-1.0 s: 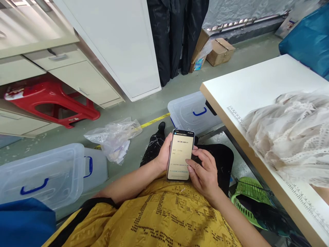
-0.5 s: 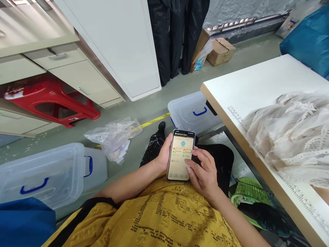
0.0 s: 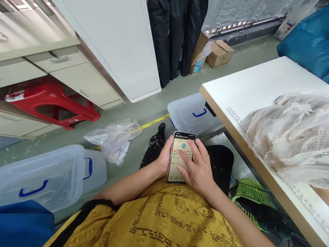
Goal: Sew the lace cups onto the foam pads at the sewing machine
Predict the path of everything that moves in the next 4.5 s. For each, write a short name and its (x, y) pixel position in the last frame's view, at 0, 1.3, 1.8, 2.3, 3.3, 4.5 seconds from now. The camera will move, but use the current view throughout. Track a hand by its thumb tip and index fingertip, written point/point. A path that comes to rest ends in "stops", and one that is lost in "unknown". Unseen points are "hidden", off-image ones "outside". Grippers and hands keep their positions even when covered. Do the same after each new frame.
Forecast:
black smartphone: (181, 157) (177, 153) stops
left hand: (173, 137)/(191, 141) (167, 131)/(190, 139) (166, 131)/(189, 138) stops
right hand: (180, 166)/(179, 152) (202, 161)/(203, 143) (201, 168)/(195, 154) (202, 172)/(193, 163) (198, 177)/(190, 174) (195, 184)/(186, 179)

